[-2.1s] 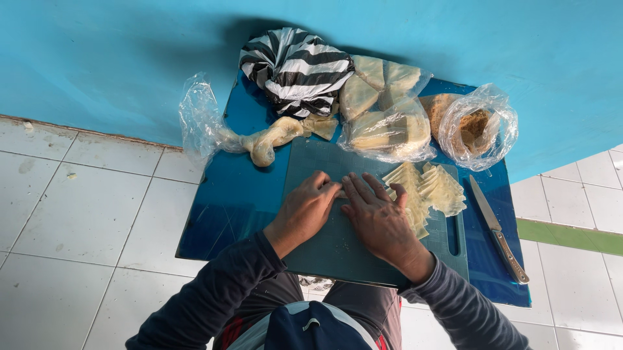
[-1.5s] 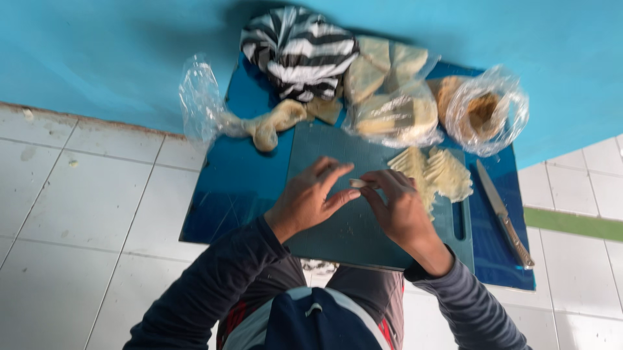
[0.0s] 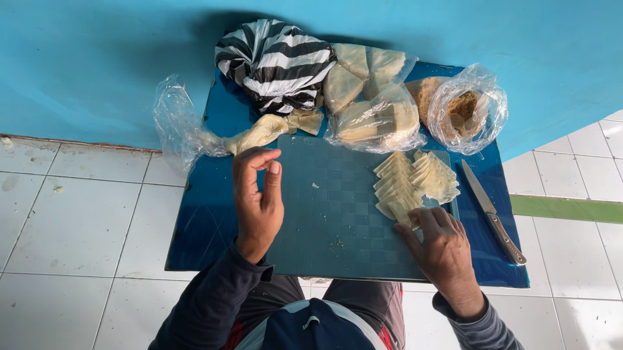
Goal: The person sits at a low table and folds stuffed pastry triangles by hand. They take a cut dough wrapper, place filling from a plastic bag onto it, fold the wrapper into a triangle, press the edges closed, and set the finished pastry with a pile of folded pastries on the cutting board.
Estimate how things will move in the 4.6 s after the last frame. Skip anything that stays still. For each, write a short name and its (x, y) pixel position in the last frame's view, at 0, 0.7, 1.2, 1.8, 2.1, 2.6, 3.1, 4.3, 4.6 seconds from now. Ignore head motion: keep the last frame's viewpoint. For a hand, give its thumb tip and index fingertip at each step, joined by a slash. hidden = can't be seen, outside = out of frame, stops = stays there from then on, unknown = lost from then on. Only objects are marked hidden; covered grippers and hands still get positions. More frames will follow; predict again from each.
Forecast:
thin dough wrapper: (409, 211) (418, 201) (415, 198) (445, 172) (340, 207) (343, 223) (335, 220) (332, 226) (333, 225)
clear plastic spoon: hidden hidden hidden hidden hidden hidden (477, 130) (388, 212) (360, 232)
left hand: (278, 165)/(277, 156) (338, 208)/(337, 196) (383, 234)/(377, 213) (382, 226)/(377, 208) (338, 183)/(336, 180) (330, 223)/(324, 199) (321, 229)/(309, 223) (314, 224)/(308, 218) (314, 225)/(309, 218)
right hand: (398, 228)/(413, 217) (429, 196)/(434, 182) (421, 196)/(423, 183) (455, 169)/(468, 155) (349, 221)/(344, 202) (467, 169)/(467, 161) (473, 131)/(477, 127) (415, 230)/(410, 222) (385, 240)/(383, 231)

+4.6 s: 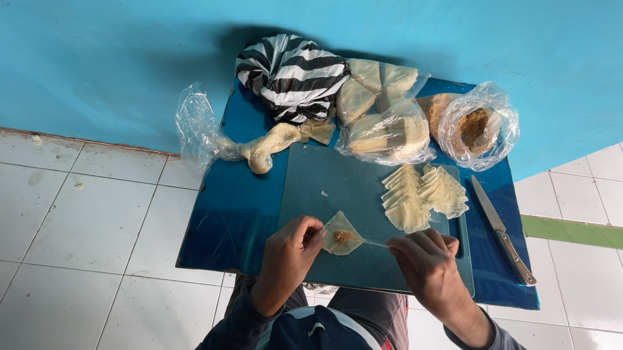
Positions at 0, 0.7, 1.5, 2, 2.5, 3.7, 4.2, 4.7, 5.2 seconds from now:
clear plastic spoon: (368, 242) (361, 240) (481, 166) stops
left hand: (322, 233)/(318, 226) (323, 232)/(319, 227) (323, 239)/(323, 230) (335, 250)/(336, 239) (337, 255)/(337, 246) (342, 251)/(341, 238) (340, 234)/(335, 228) (341, 241)/(336, 234) (342, 231)/(335, 225)
right hand: (392, 252)/(391, 243) (395, 261)/(389, 245) (380, 249)/(379, 234) (372, 253)/(362, 238) (354, 252)/(352, 240) (351, 242)/(350, 235) (350, 246)/(349, 236) (348, 245)/(349, 235) (348, 244)/(348, 231)

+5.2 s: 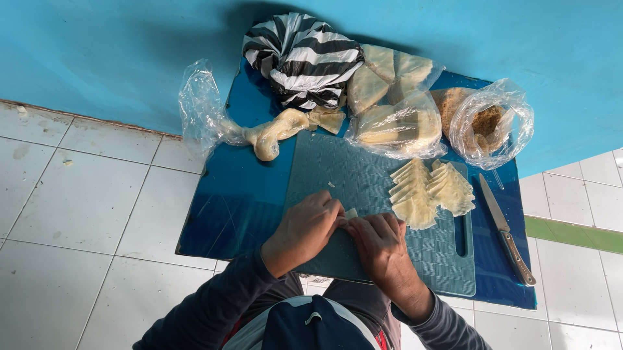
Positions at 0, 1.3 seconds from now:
left hand: (343, 222)/(336, 215) (337, 198)/(337, 189)
right hand: (349, 235)/(350, 222) (336, 263)/(352, 220)

